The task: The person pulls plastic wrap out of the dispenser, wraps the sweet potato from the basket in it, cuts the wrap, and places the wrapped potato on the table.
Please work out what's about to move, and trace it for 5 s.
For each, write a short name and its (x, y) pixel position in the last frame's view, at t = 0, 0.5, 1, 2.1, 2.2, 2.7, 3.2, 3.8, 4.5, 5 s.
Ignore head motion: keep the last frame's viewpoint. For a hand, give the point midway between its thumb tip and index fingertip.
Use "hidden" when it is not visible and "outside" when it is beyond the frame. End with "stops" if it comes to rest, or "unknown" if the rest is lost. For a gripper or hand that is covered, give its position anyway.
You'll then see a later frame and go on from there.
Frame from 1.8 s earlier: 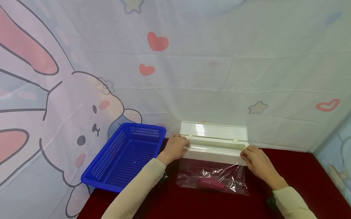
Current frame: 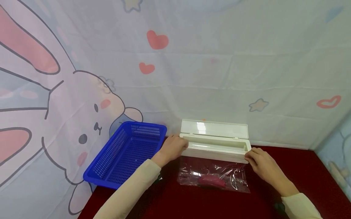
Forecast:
clear plastic wrap sheet: (214, 173) (214, 173) (214, 173) (214, 175) (214, 175) (214, 178) (213, 181) (214, 181) stops
left hand: (184, 146) (184, 145) (182, 146) (182, 153) (182, 154) (182, 158) (181, 164) (179, 171) (182, 179) (181, 182)
right hand: (240, 156) (240, 157) (241, 159) (244, 167) (244, 168) (245, 173) (244, 177) (244, 188) (242, 192) (240, 192)

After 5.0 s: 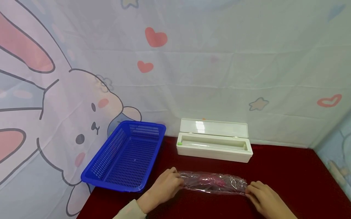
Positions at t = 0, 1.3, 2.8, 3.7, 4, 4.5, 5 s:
left hand: (181, 181) (180, 177) (186, 173) (195, 172) (198, 172) stops
right hand: (240, 191) (237, 188) (235, 182) (225, 178) (223, 177) (219, 177) (220, 178)

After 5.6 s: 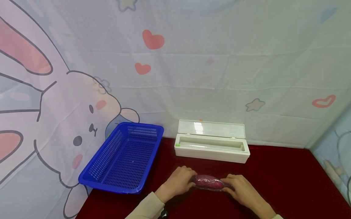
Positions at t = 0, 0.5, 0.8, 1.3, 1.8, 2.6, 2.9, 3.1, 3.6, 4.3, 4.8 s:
left hand: (194, 176) (193, 177) (193, 176) (193, 177) (192, 176) (193, 180) (193, 180) (192, 180) (192, 179) (193, 177) (194, 168)
right hand: (217, 180) (219, 181) (220, 182) (220, 182) (222, 182) (221, 185) (221, 186) (221, 187) (223, 188) (223, 185) (226, 179)

